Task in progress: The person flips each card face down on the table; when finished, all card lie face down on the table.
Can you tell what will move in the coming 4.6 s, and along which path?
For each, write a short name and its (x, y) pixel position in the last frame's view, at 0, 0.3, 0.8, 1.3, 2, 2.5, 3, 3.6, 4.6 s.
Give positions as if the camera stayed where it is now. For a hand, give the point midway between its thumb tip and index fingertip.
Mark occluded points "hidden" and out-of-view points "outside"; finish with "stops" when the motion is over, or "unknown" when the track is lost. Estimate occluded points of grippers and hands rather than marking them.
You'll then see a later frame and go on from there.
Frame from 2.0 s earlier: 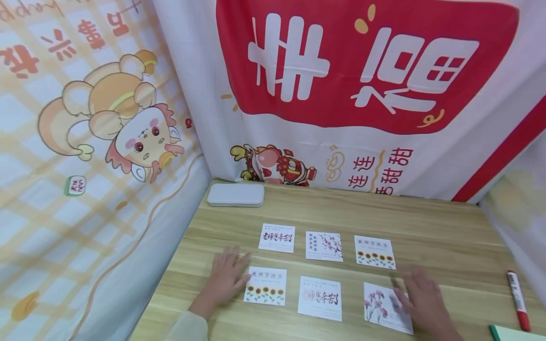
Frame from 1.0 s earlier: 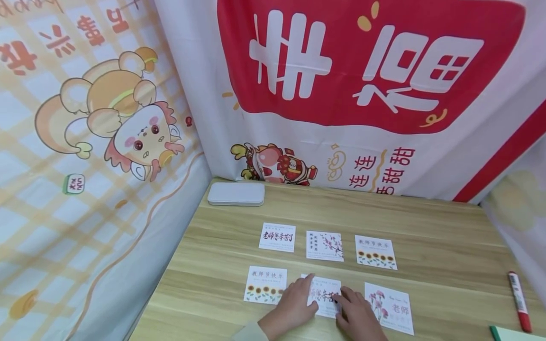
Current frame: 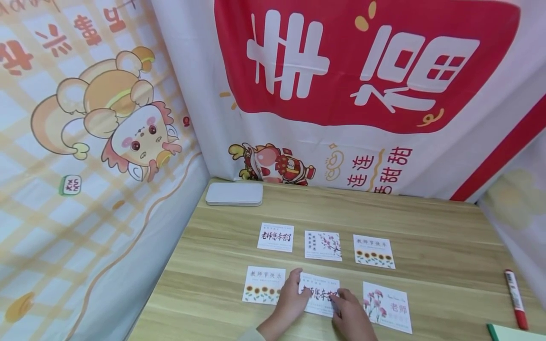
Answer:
white card with red calligraphy: (319, 295) (319, 293) (320, 289) (322, 287) (329, 291) (332, 290) (332, 288) (329, 284) (327, 291)
left hand: (301, 276) (301, 274) (302, 270) (312, 271) (326, 284) (326, 290) (312, 285) (302, 276) (301, 285)
right hand: (327, 304) (326, 301) (326, 288) (329, 281) (329, 280) (334, 284) (345, 284) (348, 285) (346, 292)

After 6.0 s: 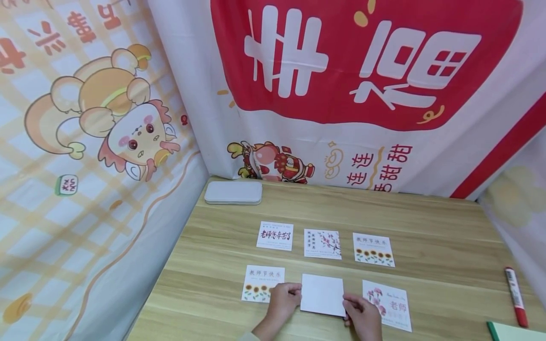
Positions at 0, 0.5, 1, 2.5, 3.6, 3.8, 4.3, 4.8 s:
left hand: (298, 291) (297, 291) (298, 292) (242, 275) (243, 275) (242, 274) (245, 267) (249, 266)
right hand: (339, 298) (339, 298) (339, 298) (277, 292) (270, 295) (270, 293) (270, 289) (271, 288)

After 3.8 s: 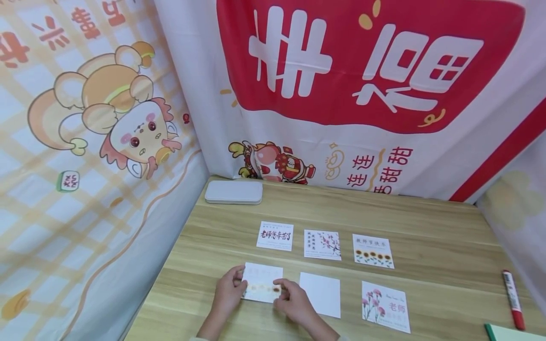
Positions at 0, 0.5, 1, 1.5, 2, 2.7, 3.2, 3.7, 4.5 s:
white card with sunflowers: (262, 282) (264, 279) (267, 278) (271, 277) (276, 278) (281, 280) (284, 279) (286, 278) (301, 274)
left hand: (242, 273) (245, 267) (250, 265) (259, 265) (270, 266) (276, 267) (279, 272) (280, 274) (276, 273)
right hand: (270, 292) (271, 289) (271, 288) (271, 286) (271, 278) (277, 270) (279, 272) (290, 275) (317, 274)

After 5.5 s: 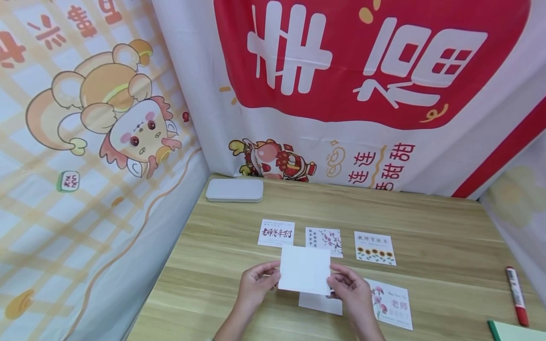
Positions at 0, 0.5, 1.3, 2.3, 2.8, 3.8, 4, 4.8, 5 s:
white card with sunflowers: (305, 270) (301, 270) (270, 284) (263, 279) stops
left hand: (276, 268) (273, 269) (247, 284) (241, 276) (240, 276) (251, 246) (257, 234) (260, 225) (259, 225)
right hand: (325, 271) (321, 271) (287, 282) (279, 281) (278, 280) (287, 250) (287, 240) (284, 231) (284, 231)

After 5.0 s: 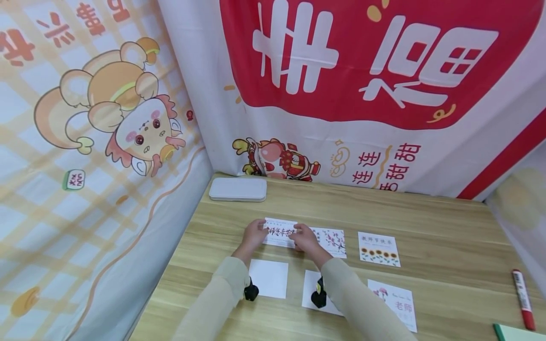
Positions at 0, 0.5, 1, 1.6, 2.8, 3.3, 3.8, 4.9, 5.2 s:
white card with red calligraphy: (280, 232) (281, 227) (283, 229) (287, 224) (292, 228) (291, 228) (282, 235) (279, 238) (278, 239)
left hand: (263, 225) (265, 215) (281, 216) (282, 220) (271, 222) (270, 222) (263, 229) (257, 231) (256, 231)
right hand: (288, 230) (284, 226) (283, 214) (291, 214) (307, 223) (305, 225) (295, 233) (289, 238) (287, 237)

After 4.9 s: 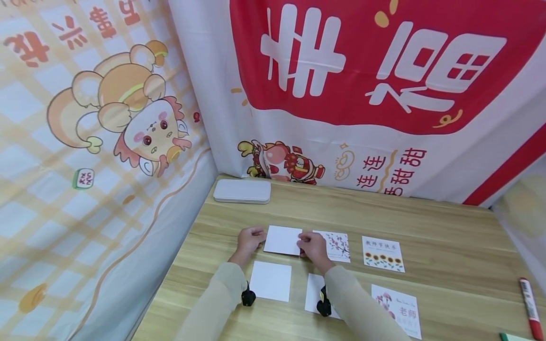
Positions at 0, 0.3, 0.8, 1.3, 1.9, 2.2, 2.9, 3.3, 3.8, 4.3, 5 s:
left hand: (261, 232) (260, 233) (267, 231) (305, 234) (309, 237) (310, 237) (311, 235) (311, 231) (318, 221) (324, 220) (331, 227)
right hand: (293, 240) (291, 239) (328, 234) (352, 245) (341, 245) (341, 245) (341, 245) (339, 244) (335, 239) (331, 227) (335, 223)

